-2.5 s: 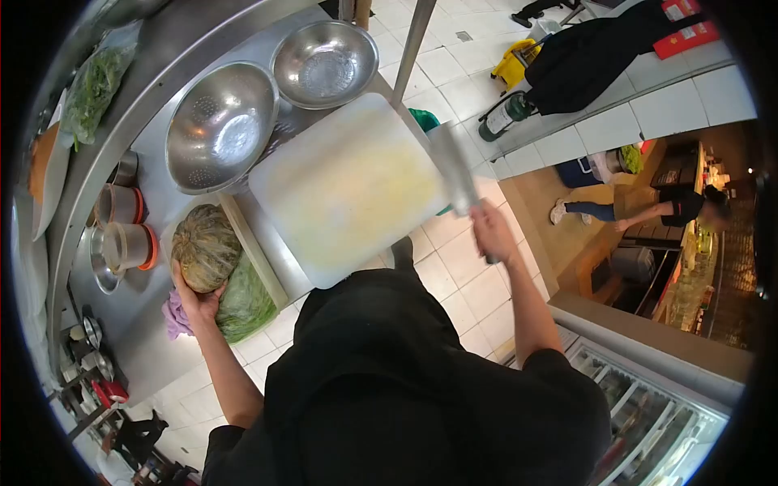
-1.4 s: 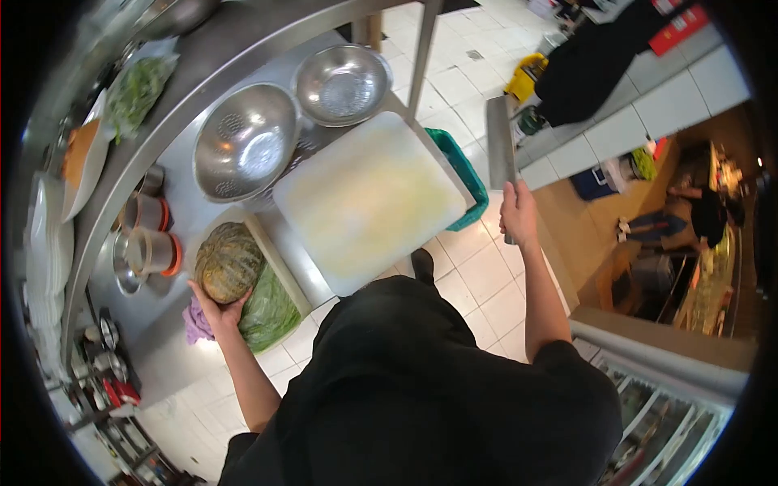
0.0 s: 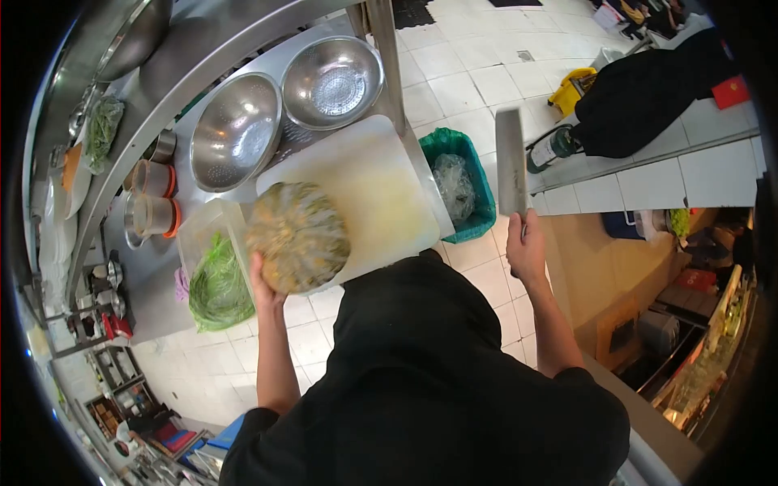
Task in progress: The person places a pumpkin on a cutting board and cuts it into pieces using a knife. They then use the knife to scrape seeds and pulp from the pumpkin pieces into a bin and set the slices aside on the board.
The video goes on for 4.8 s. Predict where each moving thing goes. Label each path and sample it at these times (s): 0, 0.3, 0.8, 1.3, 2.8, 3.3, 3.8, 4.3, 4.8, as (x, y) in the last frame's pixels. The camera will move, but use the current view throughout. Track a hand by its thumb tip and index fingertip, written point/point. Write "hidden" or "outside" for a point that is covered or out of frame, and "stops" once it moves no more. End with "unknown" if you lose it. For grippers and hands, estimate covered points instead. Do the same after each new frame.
steel cleaver knife: (512, 163) (464, 176) (395, 188) (389, 200) (286, 227) (318, 225) (337, 232) (352, 241) (354, 237)
mottled green pumpkin: (298, 237) (319, 235) (315, 230) (308, 232) (314, 236) (320, 230) (319, 234) (318, 225) (315, 225)
left hand: (253, 254)/(266, 238) (282, 226)/(278, 214) (279, 224)/(267, 208) (280, 244)/(267, 235) (284, 261)/(276, 253) (288, 257)/(281, 253) (352, 200)/(339, 177) (360, 205)/(345, 183) (352, 197)/(342, 179)
right hand: (513, 215)/(516, 226) (468, 231)/(474, 224) (428, 231)/(441, 230) (418, 241)/(427, 238) (357, 280)/(370, 274) (369, 263)/(374, 253) (373, 258)/(376, 249) (386, 264)/(387, 254) (388, 255)/(387, 250)

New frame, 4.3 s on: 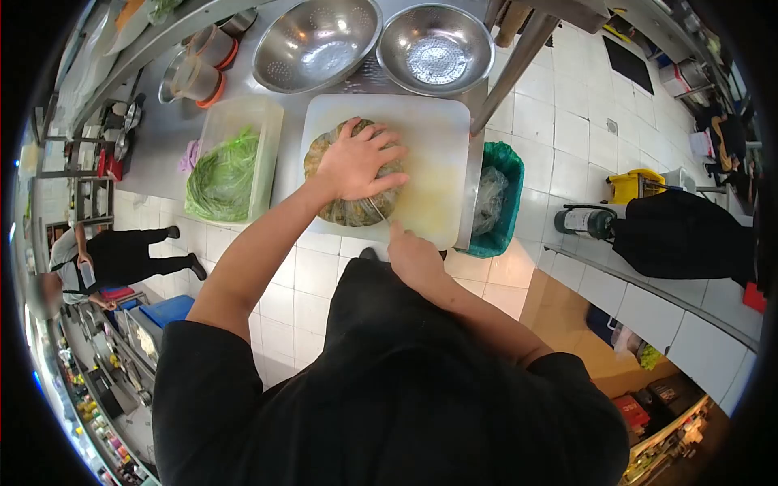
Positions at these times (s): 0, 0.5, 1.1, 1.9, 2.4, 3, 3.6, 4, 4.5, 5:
steel cleaver knife: (374, 205) (379, 204) (380, 202) (381, 195) (364, 181) (325, 154) (356, 168) (345, 176) (354, 174) (358, 186)
mottled green pumpkin: (353, 176) (349, 174) (346, 171) (361, 176) (349, 161) (331, 175) (322, 174) (332, 168) (334, 163) (337, 162)
left hand: (403, 181)/(400, 150) (399, 169)/(399, 146) (394, 157)/(398, 141) (372, 231)/(358, 156) (354, 213)/(328, 131) (330, 192)/(292, 122) (341, 158)/(347, 120) (344, 146)/(329, 112) (332, 123)/(323, 107) (307, 136)/(287, 127)
right hand: (393, 244)/(399, 235) (401, 239)/(402, 233) (402, 238)/(404, 235) (416, 231)/(419, 231) (406, 212)/(404, 201) (378, 195)/(385, 196) (382, 216)/(387, 209) (363, 217)/(378, 213) (373, 216)/(387, 213) (390, 240)/(400, 234)

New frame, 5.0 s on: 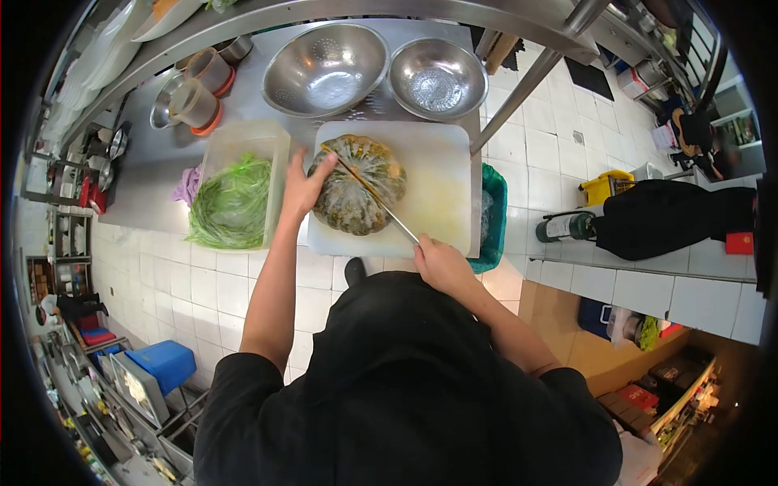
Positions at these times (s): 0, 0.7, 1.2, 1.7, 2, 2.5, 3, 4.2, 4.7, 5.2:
steel cleaver knife: (382, 204) (443, 199) (444, 194) (455, 197) (456, 195) (453, 193) (438, 202) (391, 168) (386, 194) (379, 184)
mottled green pumpkin: (357, 183) (353, 186) (344, 197) (344, 197) (344, 197) (344, 197) (344, 197) (367, 201) (371, 200) (366, 196)
orange-fleshed pumpkin half: hidden hidden (377, 167) (402, 187) (372, 166) (232, 173) (229, 150) stops
left hand: (332, 157)/(303, 151) (346, 149)/(317, 131) (372, 149)/(369, 159) (421, 185)/(416, 155) (382, 157)/(375, 107) (205, 146)/(217, 160) (319, 162)/(298, 150) (350, 181)/(323, 177) (356, 181)/(326, 176) (353, 176)/(317, 163)
right hand: (416, 251)/(423, 246) (468, 249)/(477, 254) (462, 236)/(464, 245) (467, 240)/(467, 247) (466, 236)/(466, 243) (466, 235)/(466, 241) (453, 249)/(458, 247) (417, 247)/(424, 243) (414, 247)/(418, 241) (412, 227)/(415, 223)

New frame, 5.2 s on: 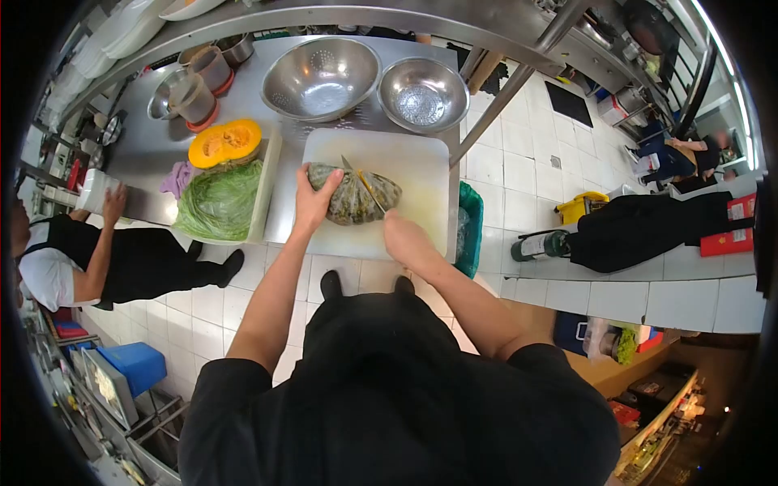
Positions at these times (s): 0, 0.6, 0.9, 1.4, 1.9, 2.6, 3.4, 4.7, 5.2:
steel cleaver knife: (363, 185) (374, 193) (383, 191) (381, 153) (354, 187) (355, 190) (362, 189) (346, 197) (342, 184)
left hand: (340, 174)/(307, 162) (329, 179)/(306, 186) (326, 182)/(302, 189) (327, 182)/(300, 188) (341, 177)/(305, 186) (336, 178)/(314, 186) (317, 185)/(303, 198) (318, 185)/(296, 195) (344, 186)/(306, 176)
right hand: (392, 227)/(395, 223) (400, 238)/(403, 230) (405, 238)/(412, 235) (379, 228)/(382, 224) (382, 236)/(386, 233) (382, 235)/(387, 233) (382, 231)/(388, 231) (367, 246)/(373, 241) (369, 229)/(372, 228)

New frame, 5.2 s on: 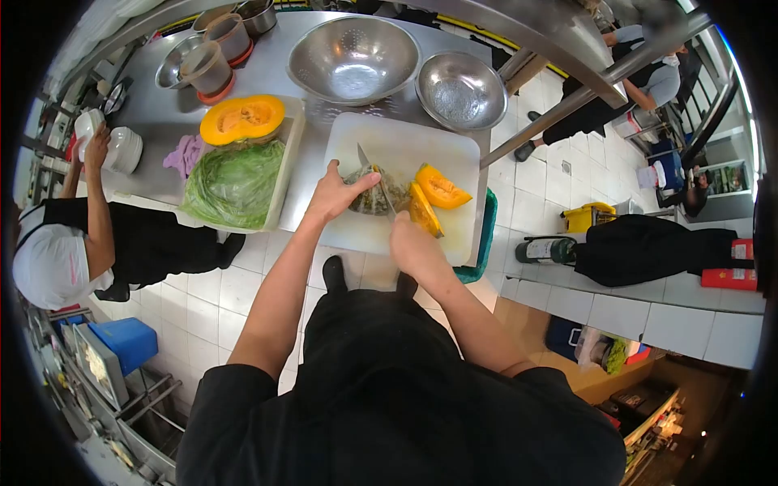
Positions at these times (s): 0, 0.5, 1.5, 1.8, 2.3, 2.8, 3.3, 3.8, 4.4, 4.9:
steel cleaver knife: (376, 179) (376, 180) (381, 175) (388, 168) (420, 146) (367, 184) (382, 207) (374, 205) (469, 180) (487, 183)
mottled green pumpkin: (374, 193) (375, 193) (366, 193) (371, 196) (379, 194) (374, 202) (376, 203) (368, 209) (385, 210) (366, 187)
left hand: (379, 181)/(333, 164) (377, 184)/(345, 168) (366, 181)/(335, 176) (352, 183)/(345, 186) (352, 181)/(348, 189) (350, 187)/(340, 187) (401, 192)/(407, 150) (394, 216)/(402, 158) (416, 223)/(384, 169) (403, 195)/(384, 151)
right hand: (402, 230)/(404, 229) (399, 233)/(403, 229) (401, 232)/(406, 225) (399, 235)/(409, 229) (400, 242)/(415, 232) (391, 241)/(397, 231) (394, 232)/(396, 228) (385, 230)/(388, 222) (479, 233)/(484, 230) (492, 231)/(497, 236)

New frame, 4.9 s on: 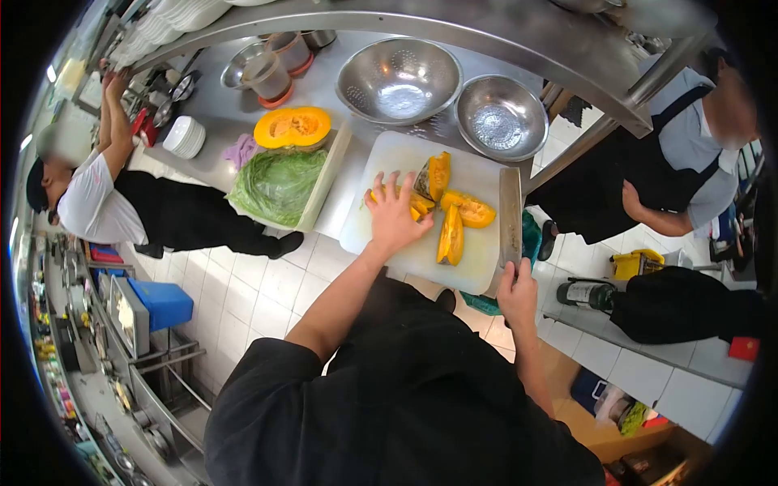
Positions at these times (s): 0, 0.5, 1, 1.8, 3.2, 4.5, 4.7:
steel cleaver knife: (511, 215) (510, 219) (499, 230) (494, 241) (443, 231) (492, 314) (500, 298)
mottled green pumpkin: (391, 204) (382, 167) (375, 171) (375, 171) (375, 171) hidden hidden
orange pumpkin wedge: (468, 209) (468, 209) (468, 209) (468, 209) (491, 173) (471, 244) (466, 246)
orange pumpkin wedge: (450, 234) (450, 234) (450, 234) (381, 218) stops
orange pumpkin wedge: (419, 204) (402, 164) (400, 175) stops
left hand: (427, 217)/(412, 172) (395, 183)/(400, 142) (446, 268)/(461, 211) (391, 245)/(379, 192) (488, 155)/(487, 144) (469, 239)/(473, 228) (465, 238)/(466, 228)
right hand: (508, 265)/(513, 270) (502, 264)/(506, 270) (486, 268)/(489, 274) (488, 280)/(491, 285) (431, 270)/(435, 273) (485, 328)/(475, 337) (493, 314)/(486, 323)

